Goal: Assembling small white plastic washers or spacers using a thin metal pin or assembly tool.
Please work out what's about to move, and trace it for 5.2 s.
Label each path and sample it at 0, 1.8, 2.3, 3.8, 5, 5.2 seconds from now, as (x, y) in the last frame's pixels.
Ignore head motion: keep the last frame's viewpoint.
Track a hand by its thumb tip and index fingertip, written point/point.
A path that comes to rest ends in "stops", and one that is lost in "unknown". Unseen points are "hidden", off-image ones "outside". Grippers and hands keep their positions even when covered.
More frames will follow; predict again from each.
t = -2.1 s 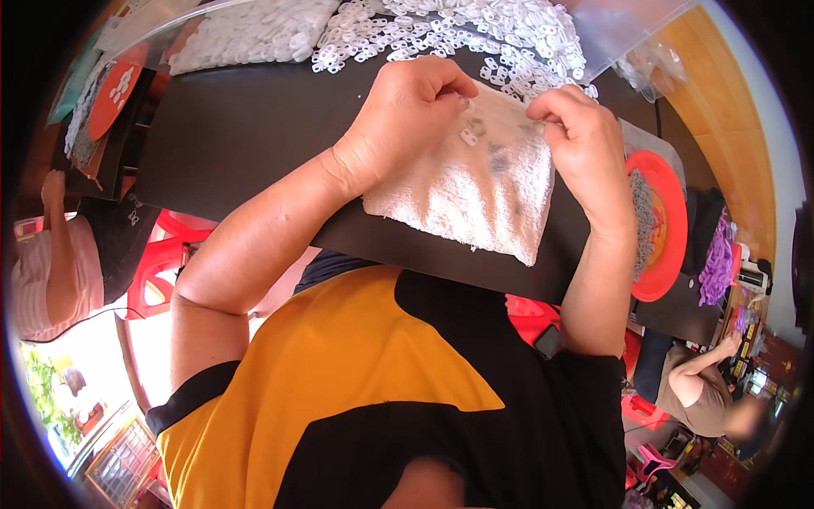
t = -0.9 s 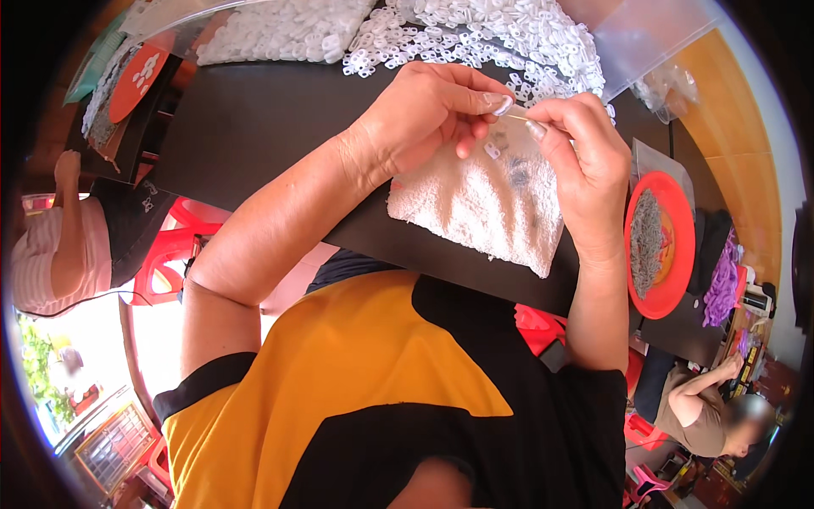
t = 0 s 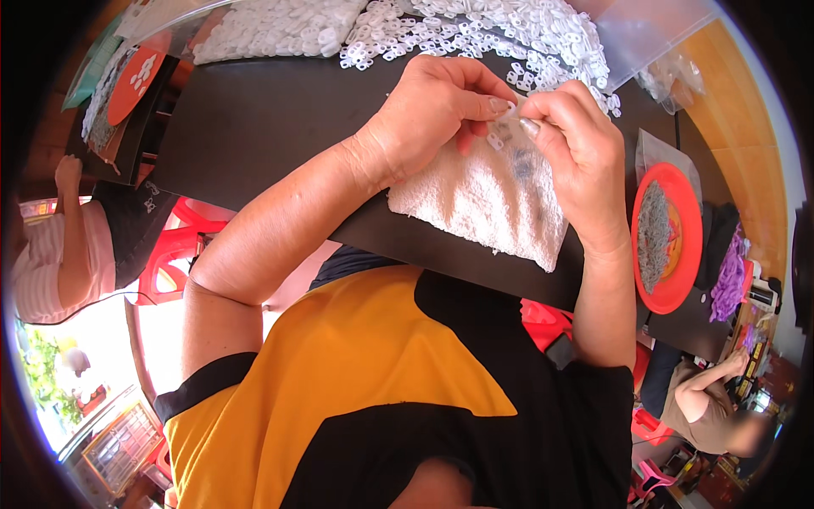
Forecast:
white plastic two-hole piece: (509, 108) (506, 115) (500, 98) (463, 105) stops
thin metal pin: (518, 118) (512, 129) (528, 119) (539, 103) (547, 103) (548, 102)
left hand: (503, 105)/(511, 104) (501, 111)/(503, 112) (496, 98)/(498, 95) outside/(585, 507) (487, 143)/(495, 137) (490, 155)/(488, 144)
right hand: (543, 123)/(536, 116) (532, 135)/(527, 128) (547, 126)/(548, 117) (557, 109)/(553, 98) (570, 115)/(563, 100) (571, 115)/(565, 100)

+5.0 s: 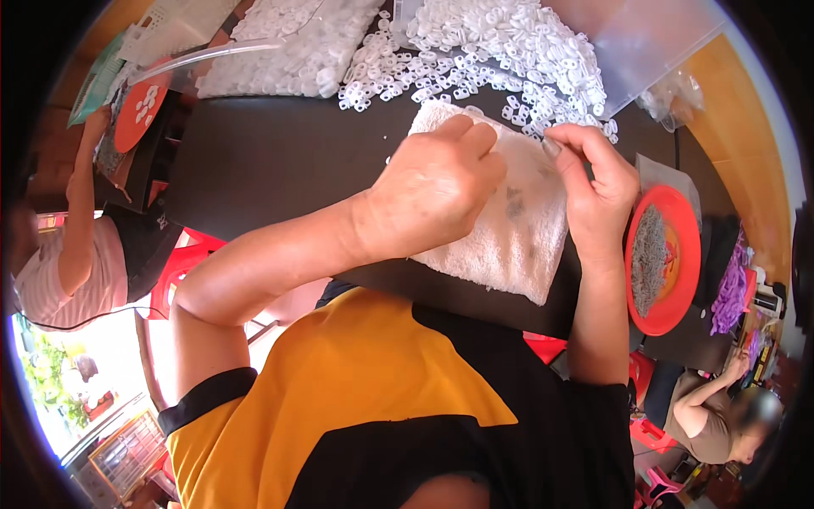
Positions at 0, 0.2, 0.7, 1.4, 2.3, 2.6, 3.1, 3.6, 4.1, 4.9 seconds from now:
white plastic two-hole piece: hidden hidden (517, 153) (492, 118) (490, 128) (477, 112) (455, 92) (468, 108) (485, 96) (497, 93)
thin metal pin: (539, 137) (540, 137) (545, 142) hidden (492, 125) hidden hidden hidden hidden hidden
left hand: (481, 181)/(488, 176) (484, 190)/(482, 181) (507, 155)/(514, 151) (476, 110)/(479, 104) (474, 119)/(481, 128) (464, 106)/(471, 111) (447, 90)/(453, 95) (462, 103)/(466, 108) (465, 82)/(480, 94) (482, 82)/(501, 98)
right hand: (562, 149)/(556, 135) (564, 149)/(557, 135) (560, 152)/(559, 141) (507, 118)/(499, 103) (504, 127)/(503, 116) (501, 130)/(498, 119) (498, 168)/(490, 167) (499, 154)/(496, 145) (468, 174)/(462, 167) (486, 168)/(477, 157)

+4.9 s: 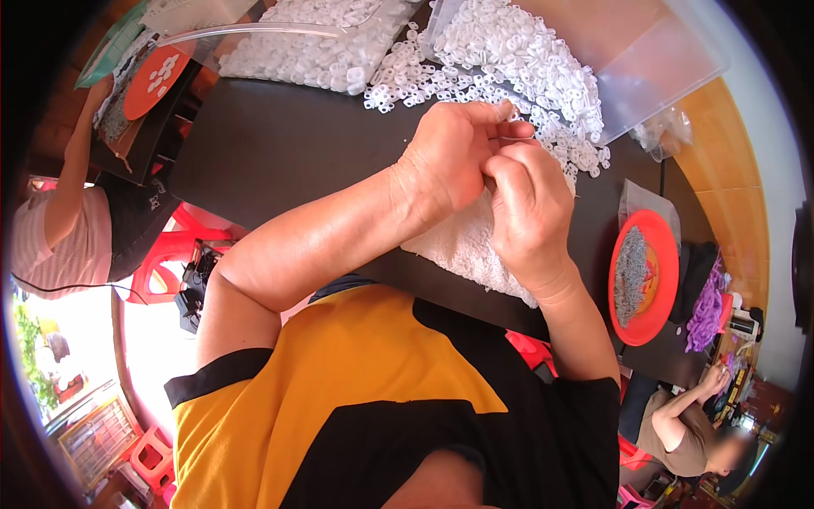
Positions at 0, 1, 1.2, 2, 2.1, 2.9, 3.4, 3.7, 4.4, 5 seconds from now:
white plastic two-hole piece: (514, 116) (515, 127) (527, 140) (538, 147) (538, 146) (536, 148) (533, 139) (533, 137) (526, 142) (534, 146)
left hand: (501, 104)/(517, 120) (502, 117)/(516, 130) (518, 129)/(519, 136) (533, 153)/(535, 158) (531, 154)/(532, 160) (528, 148)/(533, 152) (528, 137)/(534, 134) (530, 136)/(534, 130) (522, 143)/(528, 136) (529, 142)/(526, 144)
right hand: (498, 181)/(493, 170) (508, 175)/(500, 165) (548, 154)/(548, 140) (564, 167)/(553, 142) (562, 166)/(552, 143) (553, 157)/(552, 146) (548, 146)/(549, 141) (548, 145)/(549, 143) (540, 151)/(541, 146) (548, 149)/(552, 146)

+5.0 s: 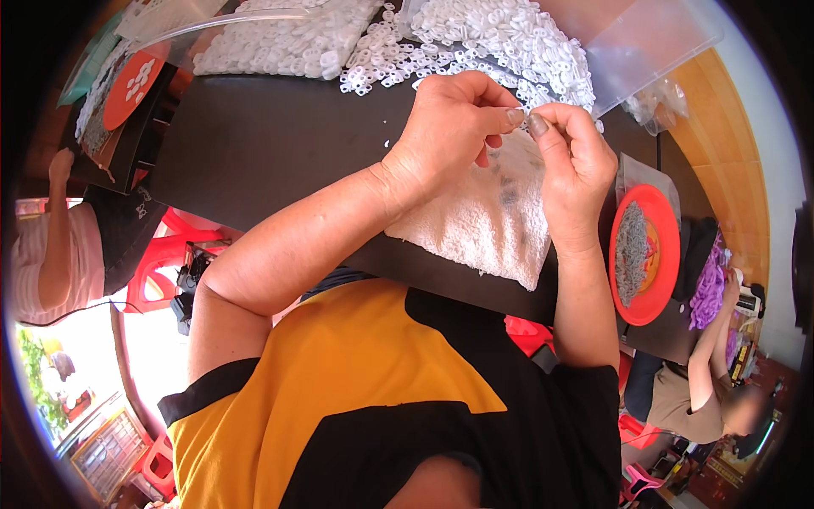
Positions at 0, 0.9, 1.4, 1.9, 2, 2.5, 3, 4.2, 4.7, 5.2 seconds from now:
white plastic two-hole piece: (523, 118) (518, 119) (520, 116) (519, 117) (520, 118) (518, 123) (515, 118) (514, 116) (513, 120) (503, 126)
left hand: (517, 115)/(514, 117) (512, 117)/(509, 121) (515, 116)/(514, 120) (514, 115)/(512, 120) (514, 117)/(513, 120) (513, 120)/(510, 123) (510, 117)/(507, 121) (512, 119)/(514, 113) (505, 123)/(509, 118) (498, 127)/(500, 125)
right hand: (537, 121)/(542, 118) (538, 127)/(533, 110) (538, 120)/(539, 114) (536, 118)/(539, 118) (537, 119)/(538, 117) (529, 124)/(531, 124) (532, 120)/(527, 117) (537, 133)/(533, 117) (529, 134)/(524, 122) (516, 136)/(513, 132)

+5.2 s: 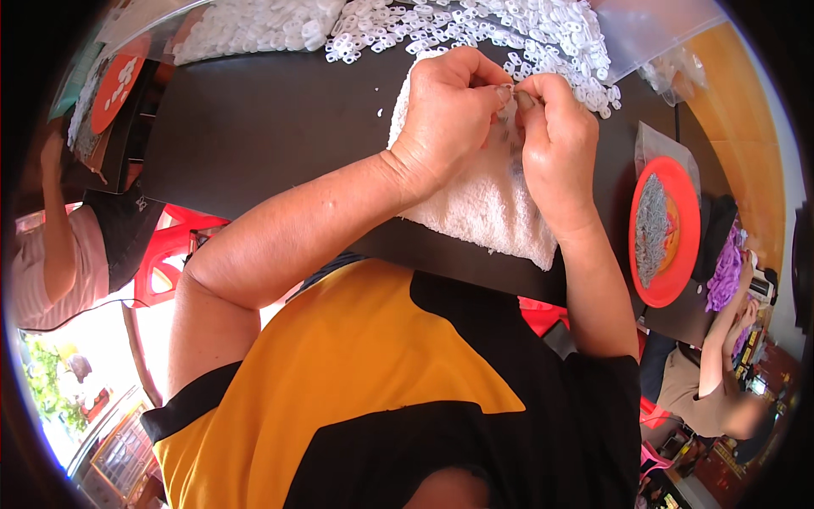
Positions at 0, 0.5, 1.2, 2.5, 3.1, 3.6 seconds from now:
white plastic two-hole piece: hidden hidden hidden (460, 96) (470, 99) (479, 102)
white plastic two-hole piece: (511, 89) (507, 92) (515, 87) (489, 17) (446, 50) (454, 58)
left hand: (506, 90)/(508, 88) (502, 94)/(507, 90) (508, 89)/(510, 82) (494, 25)/(484, 20) (434, 45)/(438, 39) (449, 58)/(461, 54)
right hand: (526, 100)/(523, 96) (522, 104)/(518, 99) (533, 97)/(525, 91) (553, 75)/(547, 72) (473, 106)/(477, 101) (483, 99)/(492, 94)

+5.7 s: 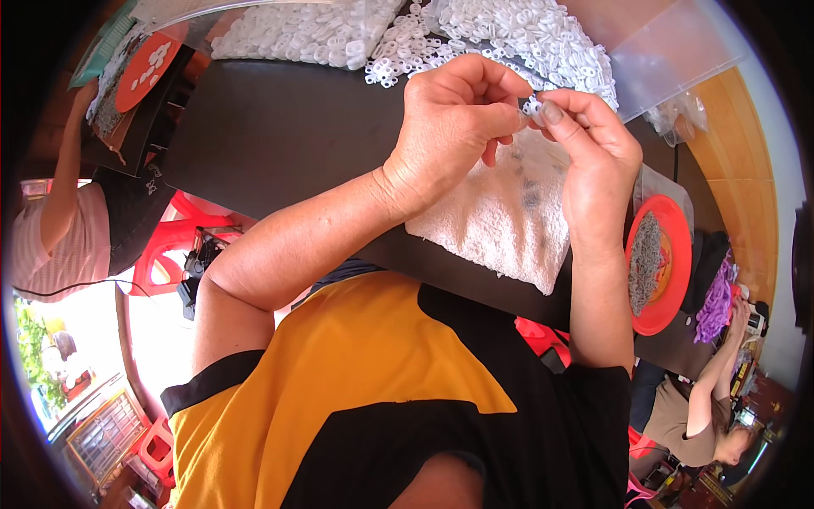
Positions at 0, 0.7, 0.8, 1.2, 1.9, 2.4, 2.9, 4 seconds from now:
white plastic two-hole piece: (535, 107) (537, 106) (538, 106) (536, 104) (533, 114) (542, 117) (546, 135) (542, 146)
white plastic two-hole piece: (527, 111) (529, 111) (529, 111) (529, 111) (526, 111) (530, 121) (532, 138) (533, 149)
left hand: (521, 115)/(524, 95) (518, 121)/(521, 97) (518, 120)/(520, 97) (515, 117)/(518, 96) (519, 116)/(520, 94) (533, 131)/(537, 98) (541, 157)/(547, 117) (552, 177)/(537, 140)
right hand: (551, 107)/(545, 98) (548, 108)/(549, 97) (548, 109)/(549, 97) (551, 106)/(548, 97) (547, 108)/(540, 96) (557, 115)/(541, 115) (557, 122)/(540, 127) (552, 134)/(532, 142)

